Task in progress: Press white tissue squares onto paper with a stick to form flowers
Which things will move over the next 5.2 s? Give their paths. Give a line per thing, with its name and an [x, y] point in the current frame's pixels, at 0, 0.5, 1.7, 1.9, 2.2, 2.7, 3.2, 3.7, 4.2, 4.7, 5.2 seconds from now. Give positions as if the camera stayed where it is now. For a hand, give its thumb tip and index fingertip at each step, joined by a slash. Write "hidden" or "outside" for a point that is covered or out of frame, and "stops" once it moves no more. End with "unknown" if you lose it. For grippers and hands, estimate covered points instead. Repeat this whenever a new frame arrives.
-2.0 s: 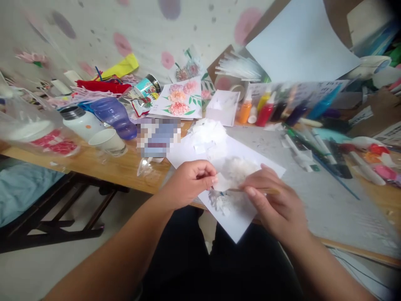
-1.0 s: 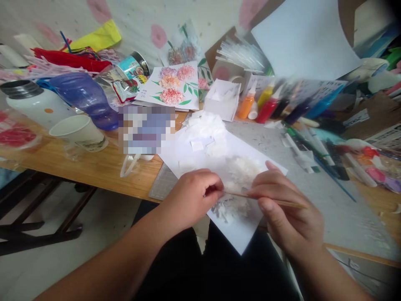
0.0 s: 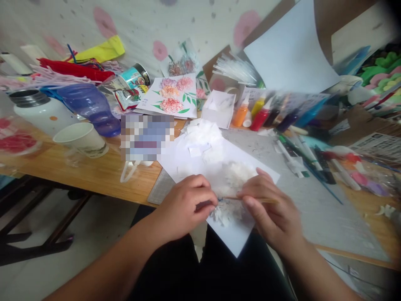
thin wooden stick: [249, 199] [249, 207] [255, 197] [254, 197] [251, 201] [248, 209] [257, 199] [242, 202] [263, 197] [256, 197] [256, 203]
white tissue square: hidden hidden hidden [197, 141] [218, 181] [224, 197] [224, 195] [223, 197] hidden hidden hidden
left hand: [209, 204]/[216, 209] [190, 145]/[193, 139] [180, 135]/[182, 139] [192, 143]/[191, 145] [222, 171]/[217, 170] [220, 188]/[216, 193] [221, 192]/[217, 196] [221, 190]/[218, 194] [219, 209]/[228, 198] [214, 207]/[217, 208] [212, 207]/[224, 204]
right hand: [245, 198]/[238, 201] [243, 206]/[236, 212] [249, 196]/[243, 201] [249, 196]/[243, 198] [244, 200]/[239, 202] [241, 209]/[237, 215] [252, 197]/[247, 203] [232, 198]/[230, 206] [263, 192]/[262, 206] [249, 194]/[245, 203] [251, 200]/[245, 207]

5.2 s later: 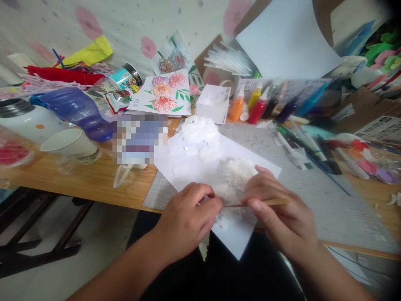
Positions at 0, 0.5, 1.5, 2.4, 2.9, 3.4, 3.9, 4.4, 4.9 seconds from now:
thin wooden stick: [256, 203] [249, 209] [268, 196] [273, 198] [269, 195] [267, 197] [264, 195] [252, 207] [261, 197]
white tissue square: hidden hidden hidden hidden hidden hidden [187, 156] [228, 188] [226, 193]
left hand: [210, 209]/[223, 204] [209, 208]/[224, 204] [183, 159]/[188, 157] [196, 137]/[194, 143] [200, 158]/[199, 159] [192, 161]/[195, 162] [181, 154]/[182, 156] [217, 183]/[218, 187] [217, 192]/[217, 198]
right hand: [250, 200]/[243, 209] [243, 208]/[235, 214] [264, 193]/[257, 203] [266, 192]/[260, 204] [263, 191]/[256, 200] [260, 193]/[252, 199] [258, 191]/[252, 201] [239, 205]/[238, 213] [253, 193]/[250, 206]

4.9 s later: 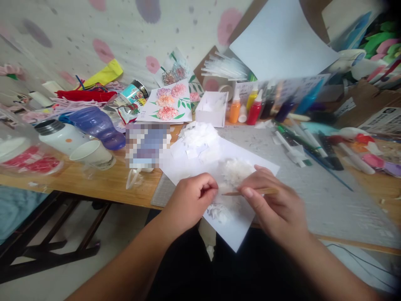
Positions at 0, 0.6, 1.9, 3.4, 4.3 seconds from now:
thin wooden stick: [251, 192] [235, 188] [262, 183] [257, 191] [244, 187]
white tissue square: hidden hidden [199, 168] [223, 197] hidden
left hand: [215, 191]/[216, 196] [216, 194]/[215, 195] [195, 168]/[197, 171] [218, 194]/[213, 197] [217, 210]/[222, 205]
right hand: [244, 189]/[241, 200] [225, 187]/[228, 196] [256, 179]/[251, 188] [252, 187]/[251, 199] [238, 184]/[239, 197]

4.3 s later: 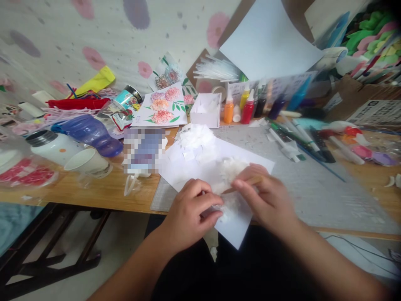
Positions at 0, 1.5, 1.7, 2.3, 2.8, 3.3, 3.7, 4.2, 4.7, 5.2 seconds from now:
thin wooden stick: [241, 186] [240, 198] [241, 199] [239, 200] [239, 202] [261, 187] [264, 188] stops
left hand: [217, 210]/[222, 205] [215, 212]/[221, 204] [214, 211]/[218, 210] [215, 210]/[218, 210] [215, 209]/[217, 211] [191, 164]/[191, 159] [198, 148]/[198, 139] [197, 148]/[196, 154] [200, 162]/[197, 168] [204, 176]/[204, 167]
right hand: [235, 183]/[237, 196] [230, 198]/[229, 206] [235, 196]/[234, 207] [233, 197]/[233, 208] [232, 198]/[231, 209] [256, 183]/[252, 195] [256, 183]/[254, 197] [261, 182]/[257, 194] stops

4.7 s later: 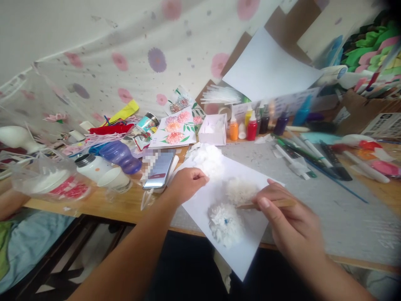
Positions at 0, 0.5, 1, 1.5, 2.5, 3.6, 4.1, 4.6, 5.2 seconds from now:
thin wooden stick: [266, 205] [267, 205] [266, 205] [262, 204] [262, 203] [264, 205] [260, 209] [244, 220] [255, 206]
white tissue square: hidden hidden hidden hidden hidden [204, 184] [228, 218] [228, 216] hidden
left hand: [207, 179]/[206, 185] [212, 193]/[212, 184] [211, 187]/[211, 187] [206, 181]/[203, 187] [199, 179]/[199, 183] [199, 181]/[199, 182] [223, 216]/[218, 214] [224, 218]/[220, 216] [222, 230]/[228, 218]
right hand: [261, 202]/[259, 213] [261, 202]/[259, 212] [260, 202]/[259, 213] [257, 201]/[257, 213] [257, 200]/[258, 214] [259, 201]/[256, 212] [255, 205]/[260, 222] [233, 219]/[235, 226] [251, 202]/[255, 218]

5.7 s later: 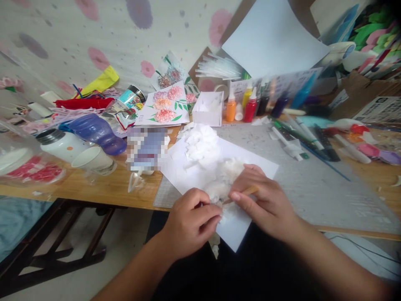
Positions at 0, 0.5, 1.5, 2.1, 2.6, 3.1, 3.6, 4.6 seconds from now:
thin wooden stick: [241, 196] [255, 187] [245, 194] [261, 184] [286, 205] [262, 209] [259, 199] [260, 195]
left hand: [214, 215]/[221, 211] [204, 195]/[211, 189] [211, 198]/[220, 206] [210, 206]/[216, 196] [225, 220]/[229, 198] [218, 204]/[223, 207] [230, 213]/[227, 204] [224, 213]/[231, 217]
right hand: [232, 193]/[235, 205] [249, 183]/[252, 198] [240, 189]/[238, 199] [255, 180]/[254, 192] [280, 198]/[278, 211] [254, 208]/[250, 213] [250, 198]/[248, 203] [252, 194]/[254, 205]

